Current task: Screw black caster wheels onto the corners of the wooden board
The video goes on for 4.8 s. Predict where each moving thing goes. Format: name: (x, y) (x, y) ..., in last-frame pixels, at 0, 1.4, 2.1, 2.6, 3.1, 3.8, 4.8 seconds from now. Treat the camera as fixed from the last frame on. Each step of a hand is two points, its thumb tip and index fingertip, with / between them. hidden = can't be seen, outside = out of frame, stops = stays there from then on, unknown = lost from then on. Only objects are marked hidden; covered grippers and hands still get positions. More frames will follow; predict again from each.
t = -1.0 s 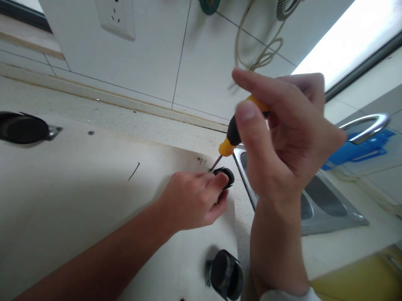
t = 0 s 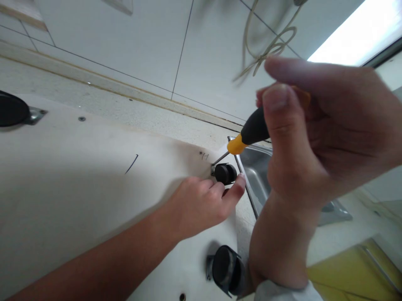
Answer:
yellow and black screwdriver: (252, 130) (259, 130) (265, 127) (267, 129) (268, 127) (280, 134) (265, 204)
left hand: (222, 188)/(239, 178) (220, 188)/(236, 177) (221, 188)/(236, 177) (221, 189)/(237, 177) (222, 189)/(238, 177) (221, 189)/(237, 177) (226, 185)/(222, 158)
right hand: (280, 93)/(258, 69) (265, 124)/(268, 72) (257, 118)/(268, 83) (258, 123)/(267, 83) (261, 123)/(271, 63) (276, 127)/(289, 59) (263, 204)/(267, 203)

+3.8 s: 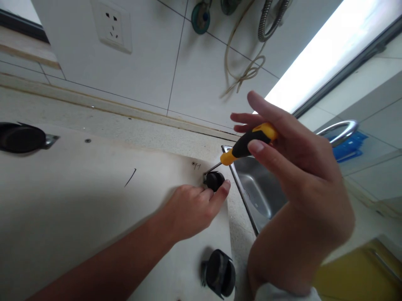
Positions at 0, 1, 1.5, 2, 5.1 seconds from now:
yellow and black screwdriver: (242, 147) (255, 207) hidden hidden hidden
left hand: (212, 196)/(226, 183) (217, 192)/(213, 167) outside unknown
right hand: (238, 142)/(241, 95) (252, 208)/(258, 207) unknown

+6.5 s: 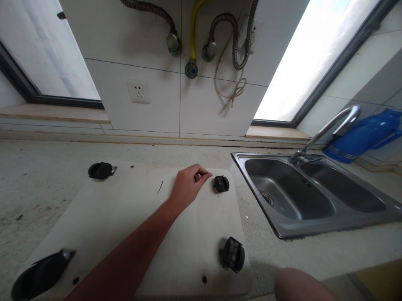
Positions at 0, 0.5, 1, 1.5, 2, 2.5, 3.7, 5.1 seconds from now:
yellow and black screwdriver: hidden hidden (343, 200) (252, 174) (250, 173) stops
left hand: (211, 174)/(207, 178) (210, 175)/(207, 177) (209, 178)/(213, 179) (209, 183)/(213, 182) (209, 183)/(212, 184) (210, 184)/(214, 187) (211, 183)/(214, 184) (210, 187)/(214, 188)

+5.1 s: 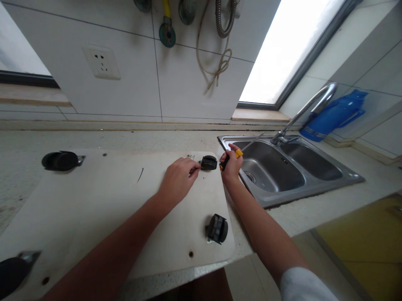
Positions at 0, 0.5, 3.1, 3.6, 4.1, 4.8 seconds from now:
yellow and black screwdriver: (233, 156) (234, 155) hidden hidden (204, 146) (203, 142)
left hand: (195, 170)/(200, 170) (197, 172)/(199, 174) (202, 169)/(201, 162) (203, 167)/(203, 159) (202, 169)/(202, 159) (202, 169)/(200, 160)

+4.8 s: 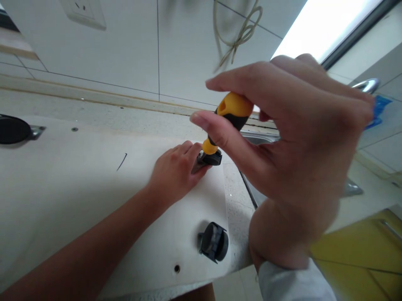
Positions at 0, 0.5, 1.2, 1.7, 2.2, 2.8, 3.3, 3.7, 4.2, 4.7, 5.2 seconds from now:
yellow and black screwdriver: (223, 122) (220, 139) (228, 125) (229, 136) (233, 138) (239, 148) (233, 147) (224, 138) (222, 137) (242, 158) (249, 165)
left hand: (202, 163)/(200, 152) (202, 162)/(200, 153) (201, 162)/(201, 152) (202, 162)/(202, 152) (203, 163)/(202, 152) (203, 163)/(202, 152) (205, 162)/(203, 152) (201, 163)/(202, 153) (201, 163)/(201, 153) (212, 174)/(201, 167) (216, 254)/(207, 227)
right hand: (213, 111)/(209, 91) (224, 114)/(209, 104) (222, 125)/(210, 86) (215, 138)/(197, 89) (219, 119)/(225, 113) (217, 145)/(219, 113) (217, 163)/(219, 135) (210, 146)/(224, 130) (200, 155)/(226, 134) unknown

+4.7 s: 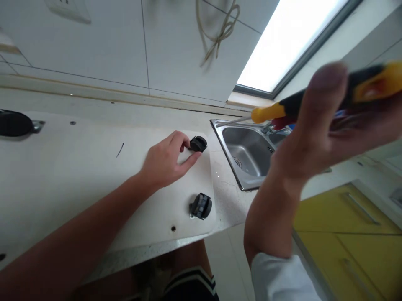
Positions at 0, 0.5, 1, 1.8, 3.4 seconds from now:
yellow and black screwdriver: (221, 140) (232, 149) (229, 146) (220, 145) (221, 143)
black caster wheel: (201, 206) (197, 204) (195, 216) stops
left hand: (199, 156)/(189, 151) (203, 214)/(197, 197) (205, 197)/(188, 201) outside outside

